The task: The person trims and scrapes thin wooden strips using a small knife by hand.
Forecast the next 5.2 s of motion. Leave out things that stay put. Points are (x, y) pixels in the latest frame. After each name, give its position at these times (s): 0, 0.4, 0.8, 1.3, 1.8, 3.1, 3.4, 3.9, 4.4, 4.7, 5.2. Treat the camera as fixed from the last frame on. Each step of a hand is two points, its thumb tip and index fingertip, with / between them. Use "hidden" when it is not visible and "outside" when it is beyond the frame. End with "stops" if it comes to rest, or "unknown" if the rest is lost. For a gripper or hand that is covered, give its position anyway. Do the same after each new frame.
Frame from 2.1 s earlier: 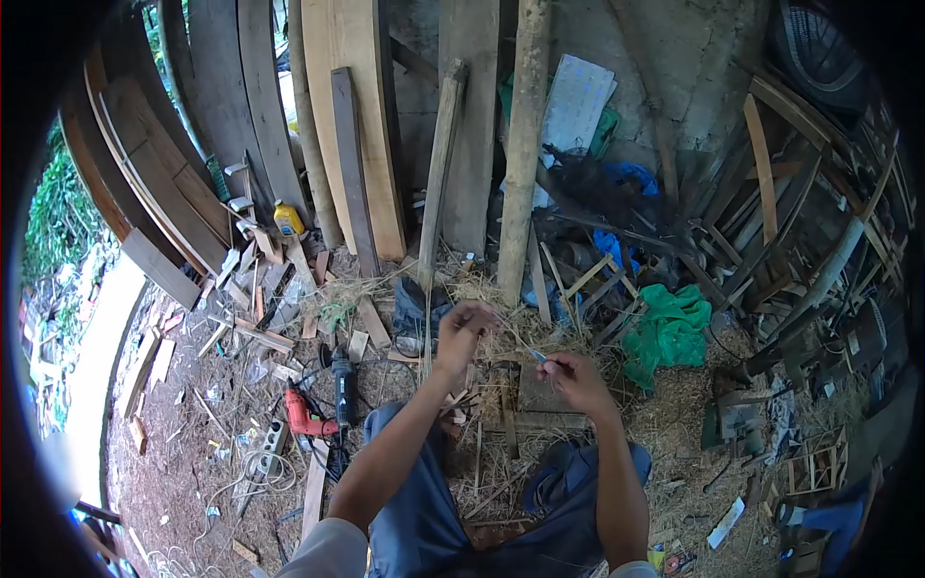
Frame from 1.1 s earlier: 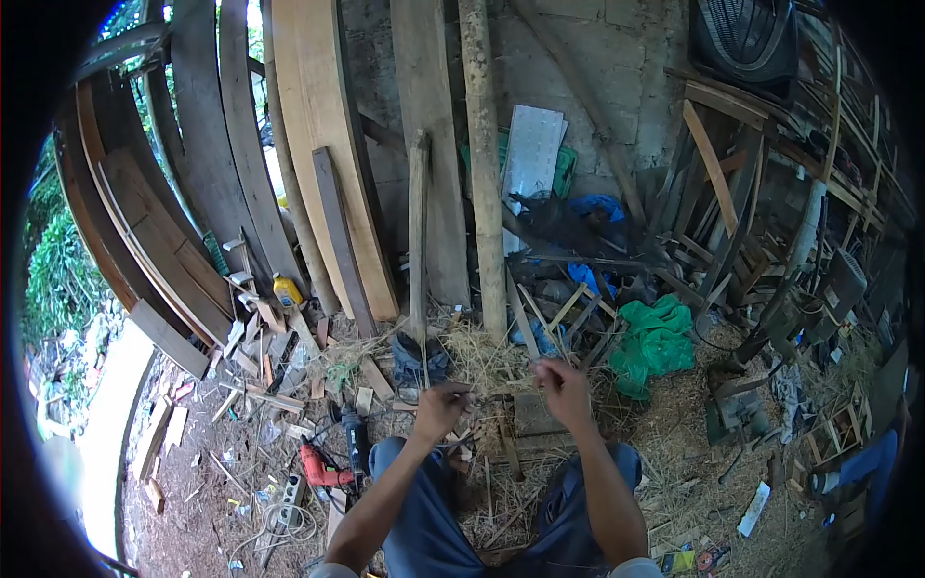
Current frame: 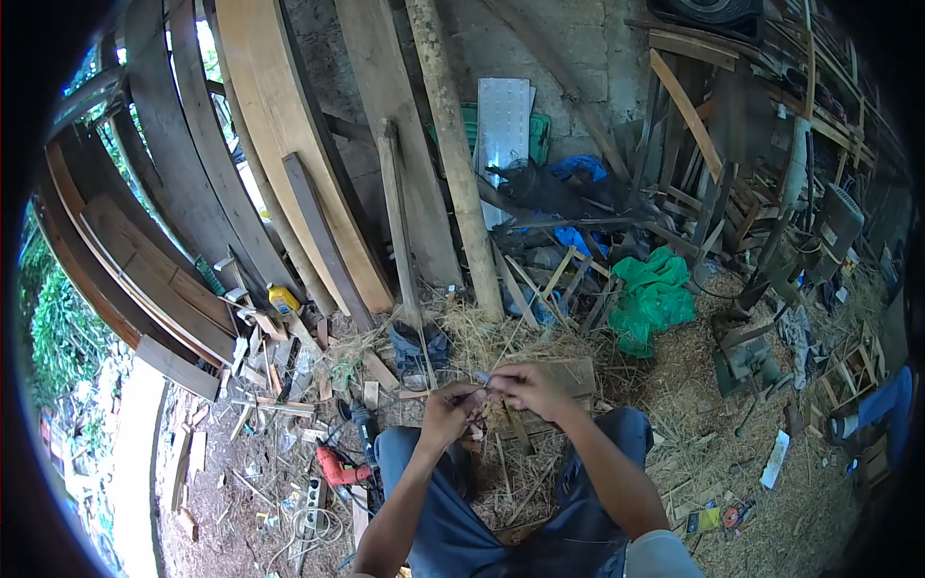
small knife: (502, 384) (505, 378) (549, 354) (512, 371) (494, 383) (492, 392) (518, 382) (545, 355) (489, 373) (477, 381) (489, 390)
thin wooden strip: (487, 380) (489, 383) (495, 387) (489, 384) (479, 382) (478, 386) (480, 391) (445, 413) (458, 382) (459, 379) (437, 375)
left hand: (481, 395)/(482, 392) (487, 394)/(484, 390) (482, 413)/(480, 407) (480, 398)/(478, 391) (473, 395)/(475, 390) (475, 401)/(470, 398) (468, 410)/(465, 408) (419, 431)/(419, 429) (436, 377)/(436, 374) (452, 380)/(453, 375) (416, 359)/(417, 354)
right hand: (497, 377)/(489, 377) (499, 373)/(493, 376) (542, 339)/(535, 337) (507, 361)/(500, 360) (491, 380)/(485, 382) (485, 389)/(479, 392) (505, 360)/(497, 364) (534, 327)/(531, 329) (482, 370)/(481, 368) (469, 380)/(468, 377) (473, 399)/(481, 396)

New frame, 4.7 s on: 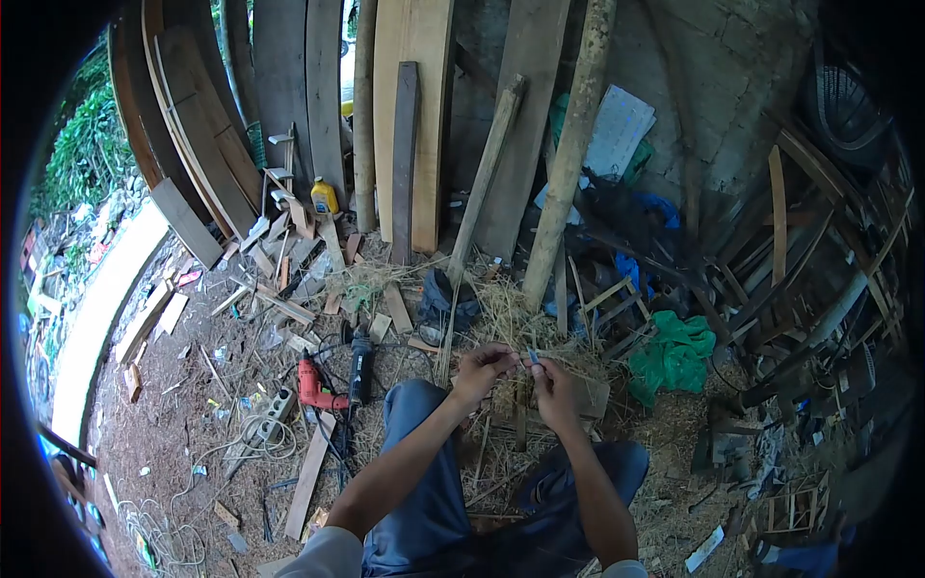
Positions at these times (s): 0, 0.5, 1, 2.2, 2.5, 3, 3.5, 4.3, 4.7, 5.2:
small knife: (539, 370) (542, 383) (562, 368) (565, 367) (590, 368) (567, 369) (600, 372) (609, 371) (604, 369) (587, 387)
thin wooden strip: (520, 361) (507, 349) (538, 345) (545, 372) (536, 370) (533, 378) (539, 381) (546, 379) (548, 381) (541, 361)
left hand: (511, 358)/(513, 354) (492, 325)/(495, 320) (532, 358)/(531, 354) (544, 373)/(543, 378) (533, 372)/(532, 375) (529, 386)/(525, 390) (523, 390)/(521, 395) (522, 391)/(520, 391) (525, 399)/(525, 395) (527, 369)/(528, 366)
right hand: (534, 367)/(530, 363) (525, 386)/(531, 385) (563, 365)/(555, 352) (563, 368)/(555, 367) (590, 360)/(582, 354) (566, 364)/(556, 361) (600, 354)/(590, 354) (610, 354)/(599, 352) (601, 353)/(590, 352) (586, 356)/(575, 360)

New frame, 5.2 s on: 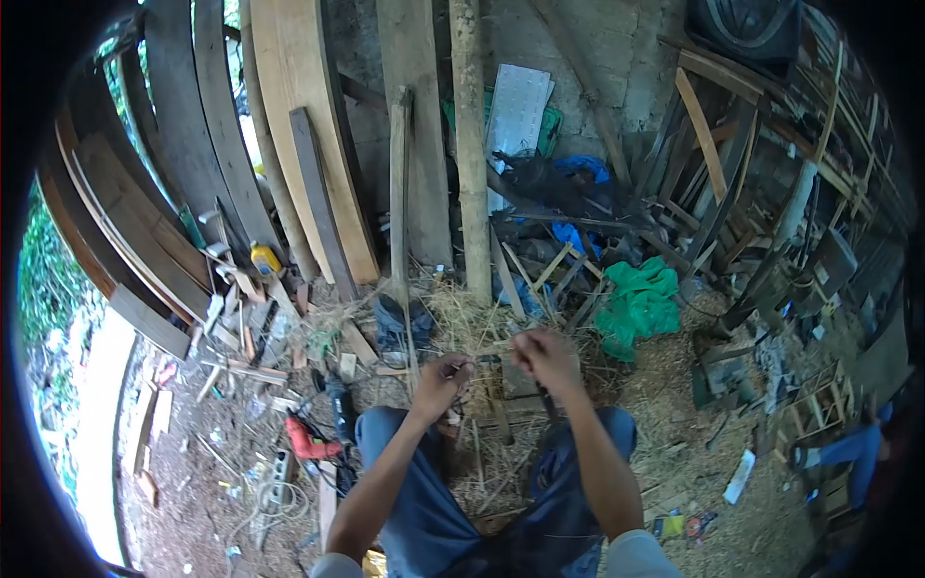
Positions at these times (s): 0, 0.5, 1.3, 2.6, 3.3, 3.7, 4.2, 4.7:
small knife: (532, 367) (515, 370) (551, 348) (498, 368) (552, 344) (580, 343) (554, 349) (555, 342)
thin wooden strip: (480, 355) (488, 362) (501, 353) (486, 365) (499, 358) (496, 360) (502, 358) (503, 357)
left hand: (470, 367)/(471, 364) (481, 374)/(482, 370) (472, 388)/(465, 378) (477, 379)/(471, 375) (470, 383)/(465, 376) (471, 379)/(465, 376) (476, 377)/(469, 377) (479, 376)/(473, 377)
right hand: (520, 338)/(513, 344) (503, 351)/(498, 347) (545, 323)/(540, 326) (494, 358)/(494, 365) (544, 322)/(537, 325) (579, 316)/(572, 313) (549, 326)/(541, 329) (550, 321)/(542, 325)

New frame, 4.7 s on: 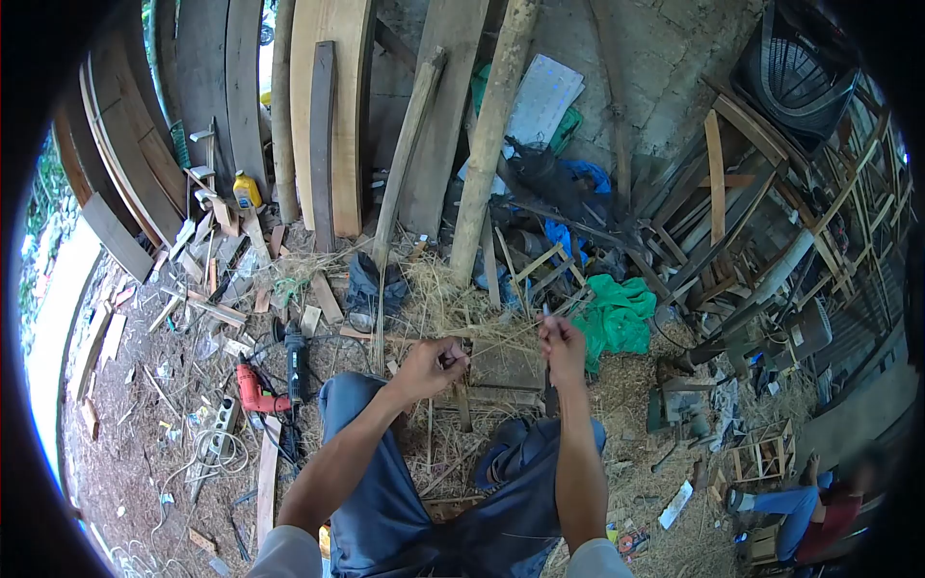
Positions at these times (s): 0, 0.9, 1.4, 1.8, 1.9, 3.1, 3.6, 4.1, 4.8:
small knife: (548, 341) (509, 362) (507, 362) (599, 354) (584, 359) (490, 346) (490, 348) (503, 345) (556, 340)
thin wooden strip: (494, 345) (478, 346) (482, 349) (460, 349) (454, 345) (467, 335) (468, 338) (454, 326) (494, 335)
left hand: (467, 361)/(460, 361) (466, 349)/(461, 354) (470, 354)/(464, 360) (446, 348)/(444, 351) (444, 338)/(444, 339) (459, 332)/(462, 330) (468, 342)/(465, 340) (427, 309)/(427, 311) (440, 336)/(439, 329)
right hand: (548, 318)/(538, 321) (512, 334)/(503, 332) (503, 339)/(493, 340) (616, 318)/(607, 316) (604, 321)/(595, 320) (486, 340)/(481, 343) (479, 344)/(477, 344) (493, 343)/(493, 347) (545, 330)/(544, 333)

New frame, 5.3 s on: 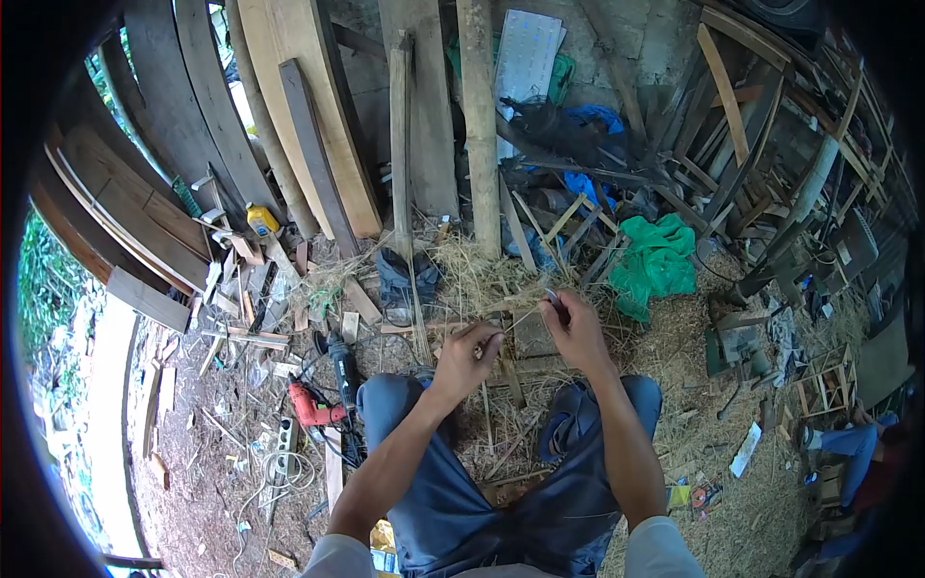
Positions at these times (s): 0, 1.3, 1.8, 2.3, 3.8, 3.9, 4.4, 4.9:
small knife: (559, 309) (565, 321) (541, 322) (569, 321) (576, 314) (567, 312) (530, 318) (543, 314)
right hand: (546, 302)/(549, 305) (563, 294)/(552, 294) (531, 310)/(520, 314) (567, 295)/(556, 295) (574, 282)/(564, 290) (561, 288)/(551, 295) (526, 314)/(523, 313) (537, 308)/(531, 310)

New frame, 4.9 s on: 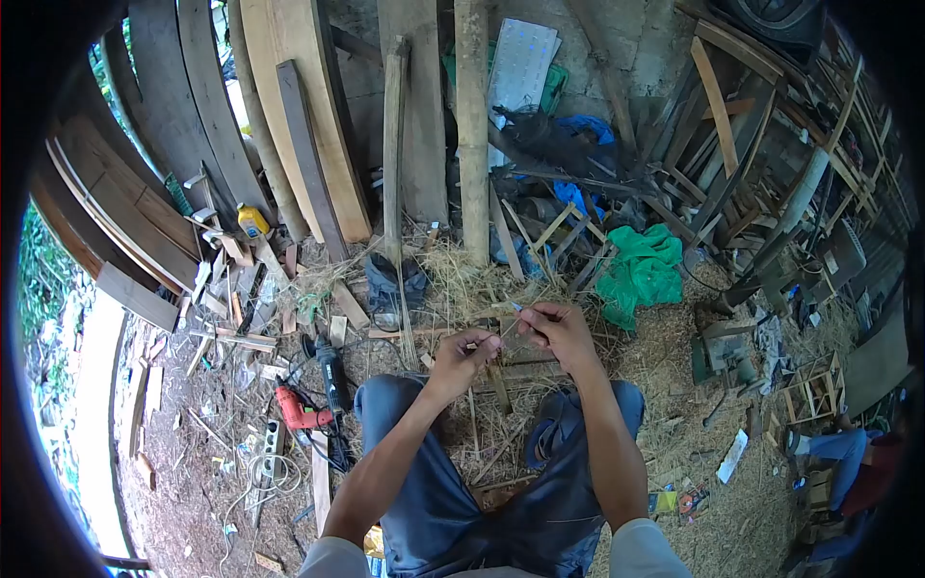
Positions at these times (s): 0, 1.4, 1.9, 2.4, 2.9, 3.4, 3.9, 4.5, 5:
small knife: (530, 321) (528, 320) (537, 315) (550, 319) (563, 315) (577, 309) (562, 311) (539, 309) (509, 333)
thin wooden strip: (507, 327) (506, 327) (507, 325) (502, 312) (515, 325) (516, 323) (478, 316) (481, 325) (474, 326)
left hand: (498, 339)/(498, 343) (494, 338)/(498, 343) (493, 339)/(491, 339) (483, 335)/(484, 337) (491, 347)/(488, 346) (486, 345)/(481, 346) (468, 330)/(473, 339) (470, 336)/(472, 338) (453, 322)/(452, 320)
right hand: (525, 314)/(519, 317) (525, 310)/(515, 311) (524, 309)/(517, 311) (549, 297)/(540, 299) (562, 291)/(552, 290) (578, 282)/(567, 281) (559, 288)/(549, 293) (535, 300)/(525, 292) (504, 336)/(503, 335)

